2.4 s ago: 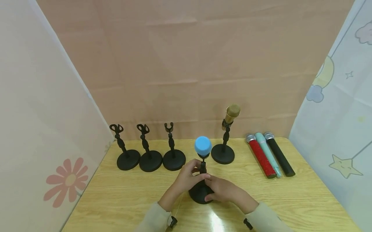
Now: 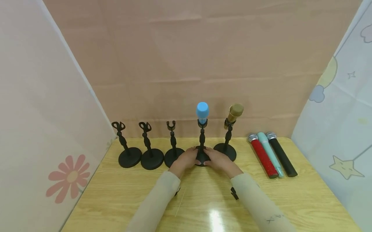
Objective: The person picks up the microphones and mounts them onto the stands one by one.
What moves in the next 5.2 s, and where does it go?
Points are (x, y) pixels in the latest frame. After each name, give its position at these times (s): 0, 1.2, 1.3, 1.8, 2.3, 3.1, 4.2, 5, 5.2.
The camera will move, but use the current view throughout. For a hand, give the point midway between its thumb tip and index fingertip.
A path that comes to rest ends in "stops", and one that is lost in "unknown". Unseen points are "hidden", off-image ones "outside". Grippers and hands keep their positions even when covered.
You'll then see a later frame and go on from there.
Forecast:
black microphone stand: (174, 147) (174, 147) (174, 147) (174, 147) (177, 153) (182, 163) (198, 176) (207, 182) (209, 182)
red microphone with silver head: (263, 156) (261, 153) (261, 152) (259, 151) (260, 144) (250, 140) (229, 139) (217, 142) (216, 144)
left hand: (203, 158) (178, 158) (178, 158) (179, 158) (181, 165) (187, 174) (203, 188) (211, 195) (212, 195)
right hand: (207, 158) (265, 156) (265, 158) (265, 157) (262, 145) (246, 141) (224, 142) (209, 144) (208, 145)

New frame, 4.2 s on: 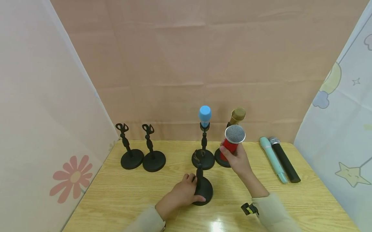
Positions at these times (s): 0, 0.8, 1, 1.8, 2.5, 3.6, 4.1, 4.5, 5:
black microphone stand: (200, 179) (209, 185) stops
red microphone with silver head: (231, 142) (219, 144) (218, 147) (216, 151) (213, 151) (217, 154) stops
left hand: (205, 191) (212, 198) (213, 199) (214, 202) stops
right hand: (226, 145) (211, 146) (210, 147) (213, 148) (213, 150) (219, 153) (214, 153) (207, 156) (207, 156)

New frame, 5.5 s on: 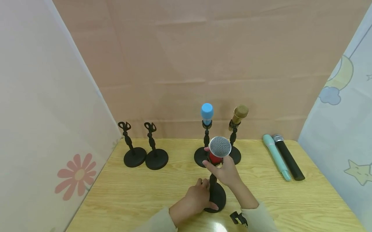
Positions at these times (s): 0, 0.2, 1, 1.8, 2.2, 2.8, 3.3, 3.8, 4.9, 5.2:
left hand: (216, 199) (217, 198) (211, 182) (221, 182) (220, 182) (222, 180) (222, 175) (223, 176) (222, 183) (222, 184)
right hand: (209, 156) (214, 161) (217, 184) (215, 199) stops

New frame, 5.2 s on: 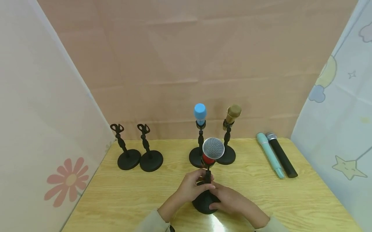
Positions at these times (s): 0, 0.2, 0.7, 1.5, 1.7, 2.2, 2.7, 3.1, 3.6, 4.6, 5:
black microphone stand: (208, 183) (208, 183) (205, 184) (184, 169) (182, 165) (177, 155) (175, 148) stops
red microphone with silver head: (211, 153) (212, 153) (209, 152) (182, 136) (180, 133) (174, 125) (173, 119) stops
black microphone stand: (147, 150) (147, 150) (147, 150) (147, 150) (147, 150) (147, 150) (147, 150) (147, 150) (147, 150) (151, 160) (159, 169)
mint green microphone: (270, 155) (270, 155) (270, 155) (270, 155) (270, 155) (270, 155) (270, 155) (270, 155) (267, 151) (269, 151) (261, 152)
left hand: (217, 184) (217, 184) (205, 197) (187, 183) (184, 179) (180, 168) (178, 160) (168, 168) (153, 160) (155, 171) (162, 180)
right hand: (210, 200) (210, 200) (208, 200) (190, 183) (187, 179) (181, 168) (180, 161) (200, 160) (276, 158) (267, 150) (258, 151)

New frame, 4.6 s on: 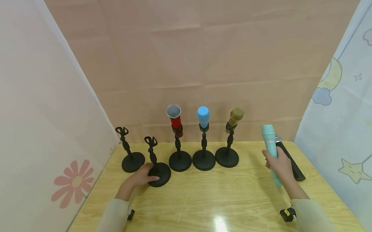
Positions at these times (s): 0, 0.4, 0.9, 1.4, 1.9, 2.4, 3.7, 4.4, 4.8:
black microphone stand: (155, 162) (163, 171) (175, 174) (190, 179) (201, 182) (208, 182) stops
mint green microphone: (272, 153) (264, 154) (256, 150) (248, 147) (237, 146) (225, 142) (212, 147) stops
left hand: (158, 173) (166, 182) (179, 186) (193, 191) (204, 193) (211, 193) (213, 191) (219, 177) (218, 179)
right hand: (270, 152) (262, 154) (253, 153) (244, 151) (233, 149) (222, 147) (205, 151) (218, 184) (215, 200)

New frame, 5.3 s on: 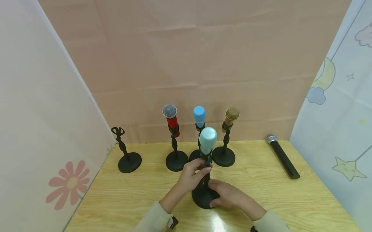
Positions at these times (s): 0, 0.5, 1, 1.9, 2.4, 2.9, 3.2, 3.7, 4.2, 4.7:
left hand: (214, 169) (216, 172) (216, 178) (215, 166) (214, 167) (216, 177) (216, 177) (208, 167) (213, 153) (210, 155)

